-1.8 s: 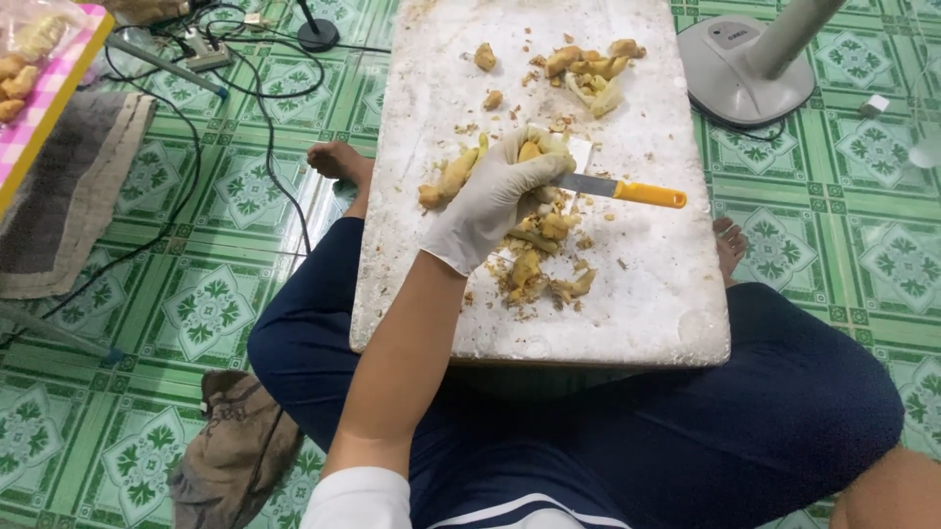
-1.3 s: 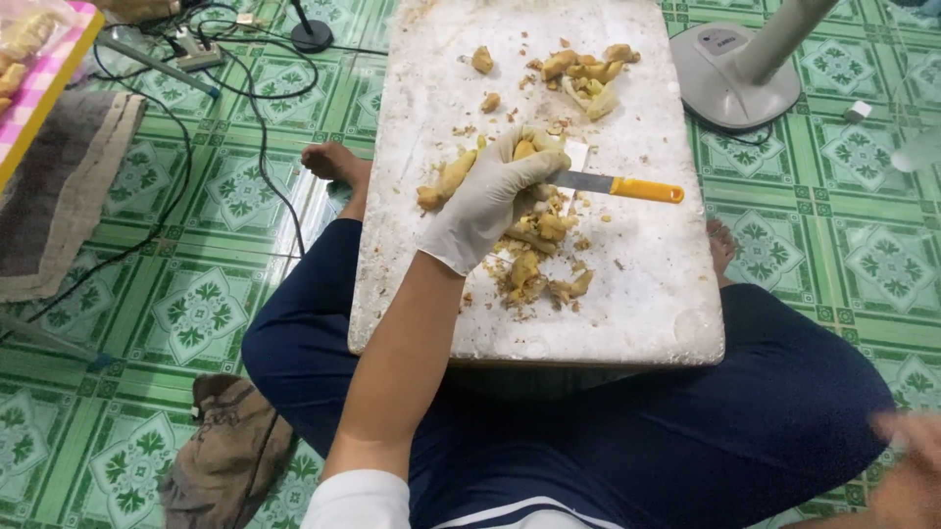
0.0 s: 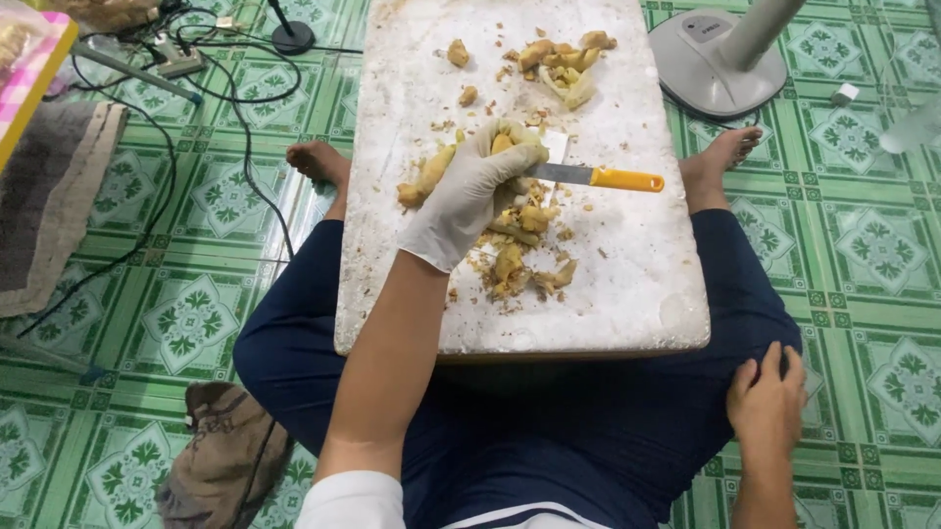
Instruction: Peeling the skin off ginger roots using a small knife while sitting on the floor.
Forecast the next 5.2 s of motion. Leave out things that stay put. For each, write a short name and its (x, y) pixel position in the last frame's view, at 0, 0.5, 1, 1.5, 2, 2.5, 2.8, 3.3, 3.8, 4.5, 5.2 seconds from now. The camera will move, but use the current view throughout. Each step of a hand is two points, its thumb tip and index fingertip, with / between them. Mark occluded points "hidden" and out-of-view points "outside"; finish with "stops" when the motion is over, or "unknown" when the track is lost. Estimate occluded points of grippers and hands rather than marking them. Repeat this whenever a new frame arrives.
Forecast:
black smartphone: hidden hidden hidden (726, 435) (819, 359) (740, 277) (713, 262) (739, 256) (728, 263) (734, 269) (744, 266)
left hand: (533, 153)/(524, 147) (533, 149)/(519, 145) (533, 149)/(517, 144) (532, 146)/(512, 141) (529, 152)/(522, 151) (531, 147)/(514, 143) (524, 141)/(503, 139) stops
right hand: (750, 367)/(775, 347) (769, 402)/(788, 407) (786, 417)/(796, 414) (833, 429)/(835, 419) (834, 357)/(833, 332) (763, 272)/(748, 257) (735, 276)/(726, 254) (716, 294)/(740, 250) (700, 286)/(718, 277) (775, 293)/(785, 271) (748, 279)/(742, 257)

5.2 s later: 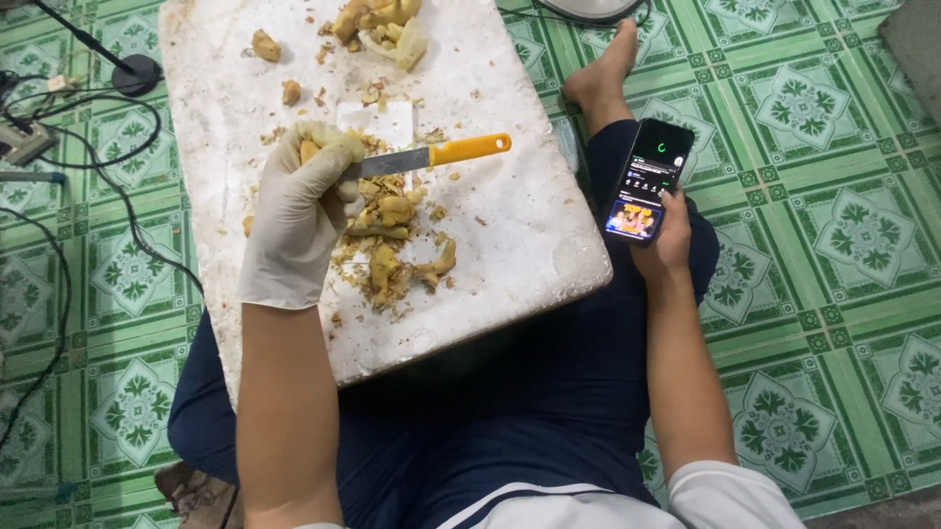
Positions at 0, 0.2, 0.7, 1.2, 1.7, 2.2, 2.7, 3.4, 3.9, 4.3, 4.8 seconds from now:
black smartphone: (648, 181) (646, 191) (644, 186) (645, 180) (646, 198) (642, 194) (644, 188) (647, 191) (650, 192) (658, 197) (653, 205)
right hand: (654, 193)/(645, 171) (663, 195)/(639, 173) (620, 213)/(636, 205) (642, 200)/(655, 170) (682, 178)/(645, 176) (651, 195)/(635, 186) (645, 194)/(647, 180) (680, 185)/(652, 170) (682, 186)/(654, 168) (697, 188)/(654, 163) (703, 188)/(648, 167)

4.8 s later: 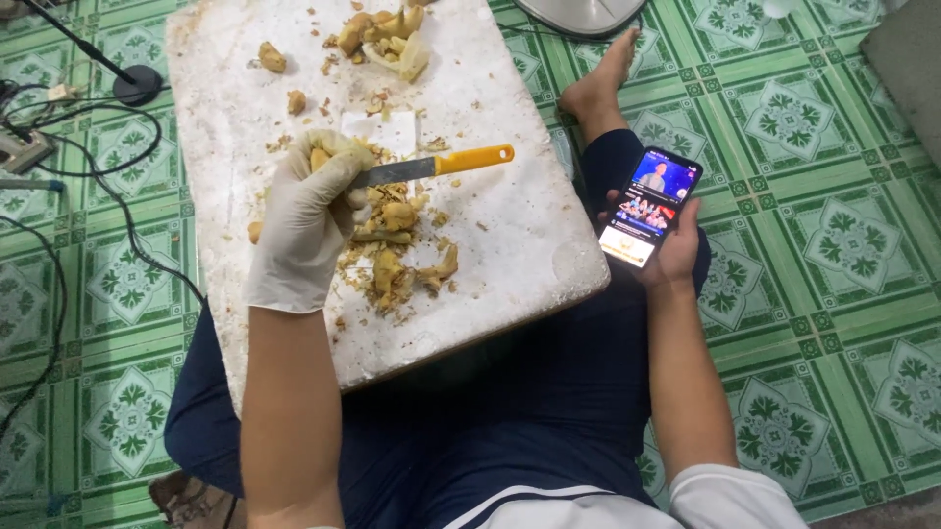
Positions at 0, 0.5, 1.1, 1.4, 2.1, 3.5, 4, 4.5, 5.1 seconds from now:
small knife with orange handle: (435, 165) (424, 171) (420, 181) (419, 183) (371, 139) (427, 132) (417, 151) stops
ginger root with pale stalk: (319, 159) (307, 164) (301, 184) (293, 188) (255, 183) (331, 163) (330, 146) stops
black smartphone: (650, 207) (699, 282) (666, 381) (666, 381) (666, 381) hidden hidden hidden hidden
left hand: (360, 152)/(341, 152) (342, 167)/(340, 163) (331, 179)/(329, 179) (322, 183)/(322, 182) (278, 173)/(274, 173) (315, 157)/(329, 103) (304, 146)/(322, 114) (298, 147)/(326, 118) (284, 141)/(325, 112)
right hand: (699, 198)/(646, 177) (725, 260)/(718, 254) (691, 291)/(707, 290) (606, 222)/(572, 212) (597, 243)/(576, 224) (437, 137)/(447, 138) (422, 151)/(436, 144) (423, 153)/(456, 165) (425, 152)/(436, 145)

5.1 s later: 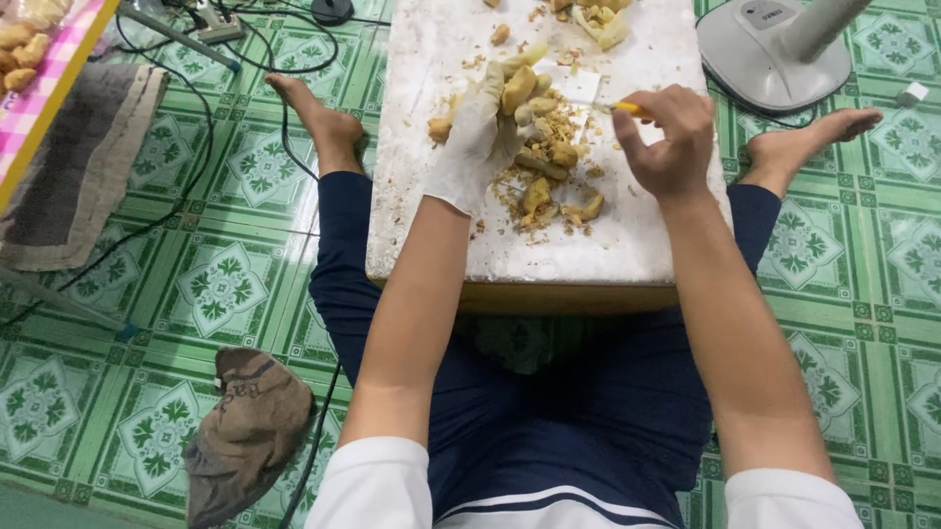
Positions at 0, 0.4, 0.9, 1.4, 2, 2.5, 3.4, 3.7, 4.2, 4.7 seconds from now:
small knife with orange handle: (603, 106) (595, 105) (595, 105) (605, 97) (605, 101) (625, 90) (598, 108) (598, 108) (609, 99) (605, 98)
ginger root with pale stalk: (519, 87) (519, 91) (520, 89) (526, 94) (535, 77) (538, 76) (532, 59) (531, 60) (526, 65) (523, 69)
left hand: (492, 60)/(528, 52) (496, 67)/(536, 74) (498, 65)/(540, 66) (508, 75)/(536, 75) (520, 83)/(534, 47) (535, 100)/(536, 38) (517, 76)/(530, 42) (511, 75)/(525, 39) (507, 70)/(520, 39) (496, 68)/(528, 70)
right hand: (615, 109)/(622, 109) (603, 111)/(617, 97) (600, 114)/(616, 95) (608, 109)/(625, 92) (610, 109)/(626, 98) (629, 100)/(642, 94) (610, 112)/(615, 113) (611, 111)/(617, 123) (619, 102)/(628, 114) (614, 105)/(623, 108)

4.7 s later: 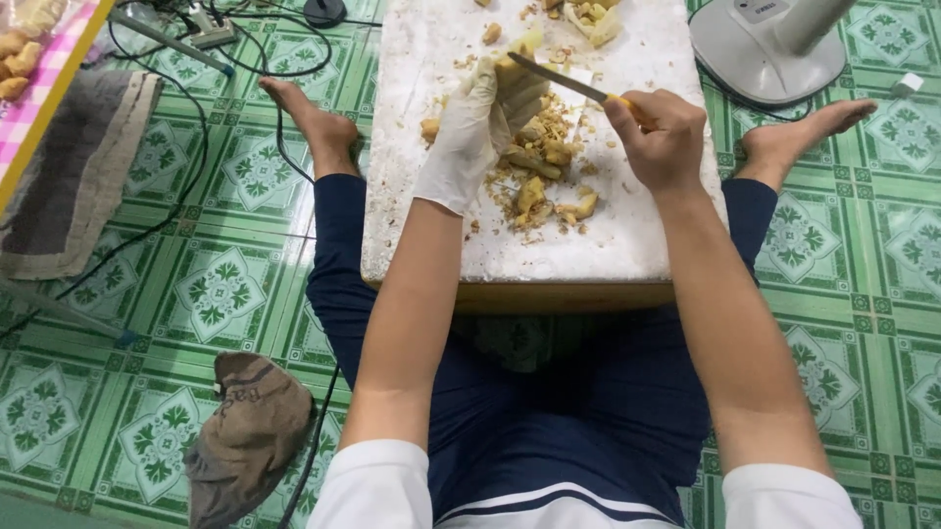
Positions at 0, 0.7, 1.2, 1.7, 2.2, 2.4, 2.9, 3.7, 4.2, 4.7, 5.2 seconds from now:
ginger root with pale stalk: (513, 66) (515, 66) (520, 62) (509, 72) (524, 81) (527, 84) (519, 70) (515, 94) stops
left hand: (486, 66)/(518, 67) (485, 51)/(523, 36) (523, 89)/(529, 71) (527, 89)/(523, 54) (540, 126)/(537, 45) (539, 111)/(548, 75) (516, 79)/(539, 70) (507, 74)/(505, 108) (499, 72)/(523, 96) (496, 72)/(536, 52) (498, 66)/(539, 97)
right hand: (605, 101)/(615, 104) (591, 115)/(611, 91) (587, 117)/(608, 90) (591, 109)/(613, 87) (599, 113)/(601, 110) (603, 102)/(605, 111) (611, 101)/(606, 110) (606, 97)/(608, 91) (599, 102)/(600, 101) (605, 96)/(612, 92) (610, 98)/(602, 109)

